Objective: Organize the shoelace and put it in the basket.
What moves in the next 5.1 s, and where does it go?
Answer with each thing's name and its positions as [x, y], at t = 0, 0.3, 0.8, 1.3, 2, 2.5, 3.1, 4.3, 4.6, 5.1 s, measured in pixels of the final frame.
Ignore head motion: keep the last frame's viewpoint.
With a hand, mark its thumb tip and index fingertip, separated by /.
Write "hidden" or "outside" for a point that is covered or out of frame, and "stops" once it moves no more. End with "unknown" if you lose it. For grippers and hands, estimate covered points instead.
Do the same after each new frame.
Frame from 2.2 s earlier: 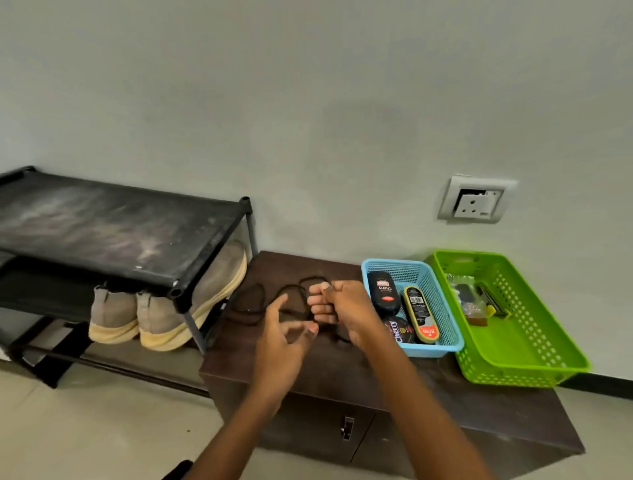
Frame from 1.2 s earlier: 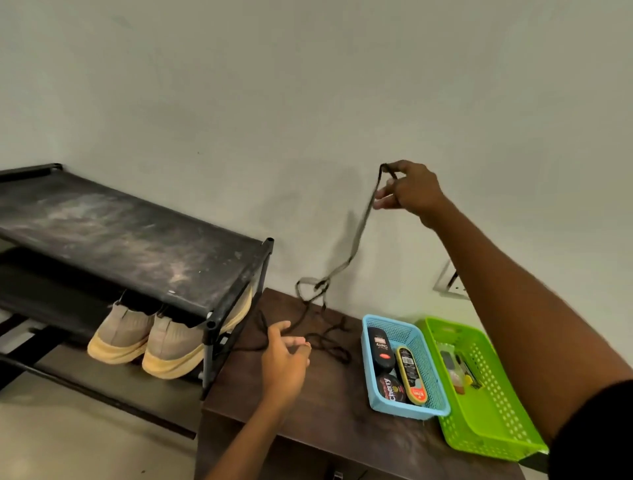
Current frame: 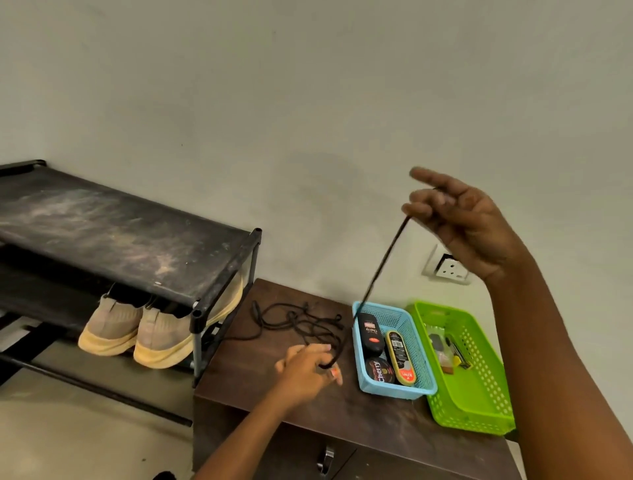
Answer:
black shoelace: [371, 285] [365, 335] [328, 304] [406, 264] [322, 405] [325, 399] [354, 400] [355, 377] [370, 369] [338, 371]
left hand: [335, 368]/[343, 374] [303, 332]/[317, 331] [285, 338]/[307, 346] [269, 319]/[283, 332] [276, 319]/[286, 304] [318, 369]/[328, 319] [344, 395]/[356, 401] [337, 386]/[347, 395] [343, 393]/[355, 415] [313, 353]/[316, 382]
right hand: [430, 197]/[413, 177] [429, 270]/[415, 244] [353, 287]/[351, 288] [542, 211]/[546, 212] [360, 342]/[352, 326] [352, 357]/[346, 343] [381, 425]/[358, 403] [363, 386]/[349, 349] [371, 365]/[375, 333] [349, 383]/[341, 390]

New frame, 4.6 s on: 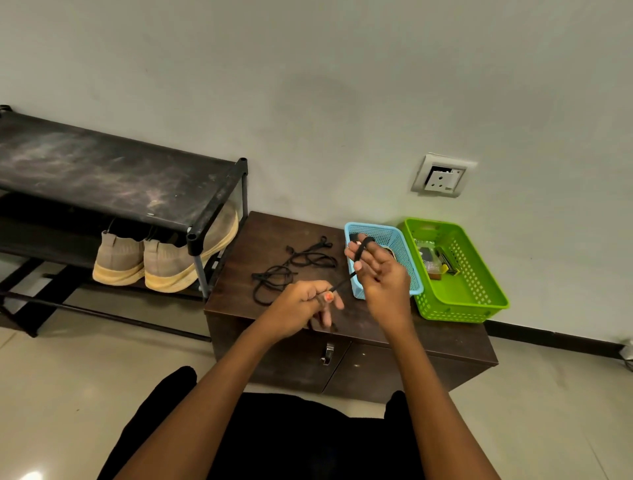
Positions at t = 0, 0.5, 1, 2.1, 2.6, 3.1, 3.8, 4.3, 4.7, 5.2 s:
black shoelace: [354, 269] [325, 272] [356, 253] [316, 279] [344, 241] [331, 261] [318, 271] [314, 271] [323, 289] [335, 303]
left hand: [331, 290]/[342, 306] [302, 260]/[307, 284] [321, 275]/[321, 299] [297, 258]/[303, 282] [319, 279]/[324, 297] [308, 265]/[312, 283] [298, 259]/[308, 276] [311, 281]/[313, 295] [300, 267]/[310, 270] [335, 298]/[333, 299]
right hand: [356, 266]/[358, 239] [334, 279]/[328, 286] [352, 259]/[353, 240] [318, 283]/[322, 299] [350, 235]/[341, 221] [336, 242]/[317, 255] [319, 254]/[304, 274] [313, 274]/[320, 287] [319, 260]/[319, 287] [340, 259]/[337, 291]

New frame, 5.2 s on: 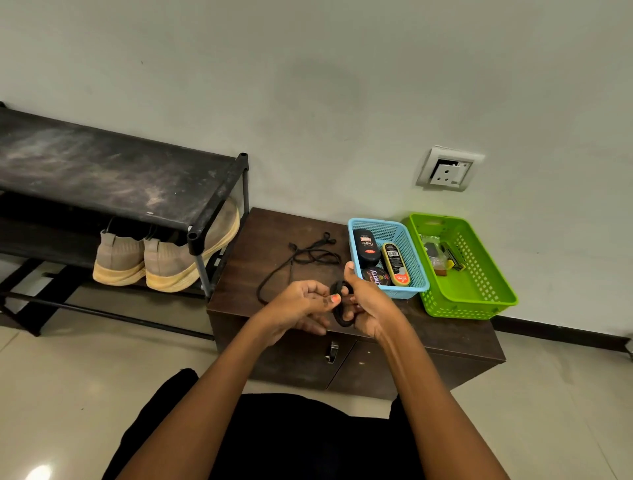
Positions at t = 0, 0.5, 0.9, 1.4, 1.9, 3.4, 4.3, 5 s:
black shoelace: [340, 303] [332, 299] [334, 294] [324, 292] [344, 284] [448, 294] [449, 296] hidden
left hand: [341, 298]/[338, 299] [330, 299]/[333, 295] [328, 292]/[329, 285] [321, 285]/[326, 285] [338, 279]/[341, 269] [338, 283]/[338, 273] [341, 283]/[343, 275] [323, 271]/[323, 264]
right hand: [345, 258]/[343, 291] [334, 274]/[333, 286] [340, 271]/[340, 281] [333, 273]/[325, 285] [352, 277]/[349, 283] [449, 303]/[450, 305] [452, 295]/[457, 298] [454, 281]/[451, 284]

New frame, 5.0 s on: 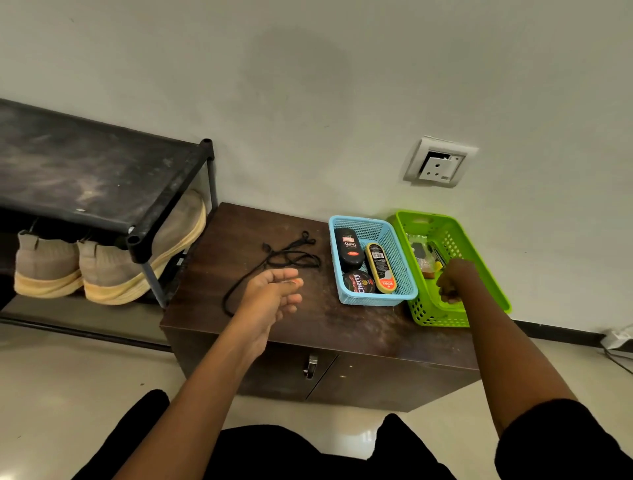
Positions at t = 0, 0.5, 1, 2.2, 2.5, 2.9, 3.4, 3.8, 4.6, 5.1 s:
black shoelace: [282, 257] [282, 257] [267, 260] [289, 268] [285, 273] [325, 249] [280, 278] [308, 242] [282, 247] [291, 256]
left hand: [299, 281]/[299, 272] [241, 268]/[230, 262] [237, 267]/[229, 261] [260, 249]/[270, 259] [259, 249]/[271, 269] [311, 281]/[320, 300] [249, 244]/[261, 263] [292, 270]/[297, 292] [256, 244]/[268, 266] [281, 261]/[289, 285]
right hand: [445, 286]/[441, 289] [312, 238]/[309, 237] [258, 275]/[278, 264] [331, 276]/[333, 276] [314, 276]/[298, 271] [330, 224]/[337, 198] [299, 295]/[280, 287] [328, 223]/[326, 191] [299, 262]/[269, 247] [302, 259]/[295, 229]

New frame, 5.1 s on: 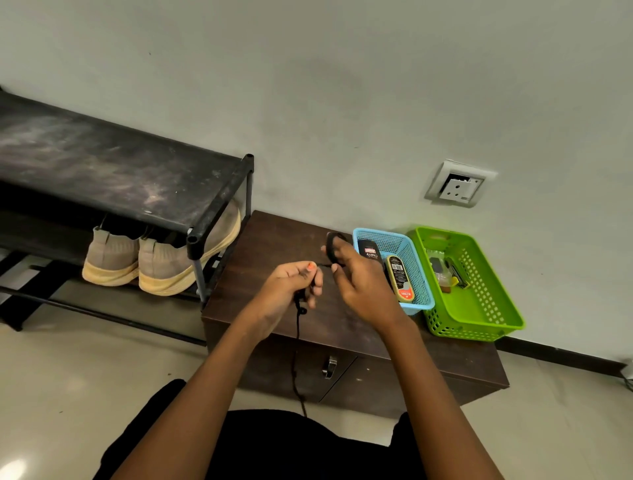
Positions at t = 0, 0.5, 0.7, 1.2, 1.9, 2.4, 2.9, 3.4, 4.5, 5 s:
black shoelace: [326, 261] [320, 268] [321, 241] [391, 122] [406, 215] [392, 249] [375, 262] [354, 286] [331, 274] [350, 278]
left hand: [317, 265]/[324, 286] [311, 262]/[321, 276] [315, 261]/[324, 270] [301, 237]/[314, 249] [318, 226]/[339, 227] [324, 196]/[346, 235] [321, 271]/[328, 232] [333, 307]/[346, 322] [316, 274]/[324, 296] [324, 282]/[327, 308]
right hand: [334, 265]/[328, 238] [324, 269]/[326, 274] [332, 236]/[326, 251] [451, 49]/[431, 58] [440, 171]/[424, 180] [424, 208]/[409, 214] [391, 237]/[374, 249] [361, 269]/[346, 260] [344, 265]/[326, 258] [350, 282]/[345, 276]

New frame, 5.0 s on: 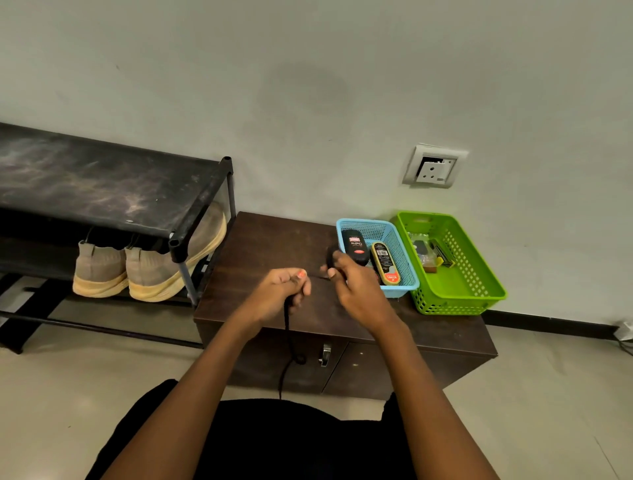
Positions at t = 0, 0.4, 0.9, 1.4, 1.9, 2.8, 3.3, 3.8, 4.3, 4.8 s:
black shoelace: [329, 265] [316, 256] [318, 263] [312, 284] [316, 276] [304, 278] [337, 268] [447, 263] [453, 285] [446, 294]
left hand: [305, 271]/[309, 295] [295, 256]/[299, 278] [309, 274]/[310, 295] [293, 299]/[309, 302] [294, 272]/[302, 286] [298, 273]/[298, 296] [286, 265]/[291, 284] [307, 273]/[311, 290] [323, 282]/[326, 299] [324, 284]/[327, 300]
right hand: [330, 269]/[326, 264] [329, 246]/[308, 254] [318, 271]/[316, 261] [318, 273]/[322, 278] [323, 262]/[310, 279] [306, 285]/[304, 287] [342, 261]/[333, 268] [448, 258]/[436, 259] [452, 286]/[457, 282] [450, 294]/[450, 292]

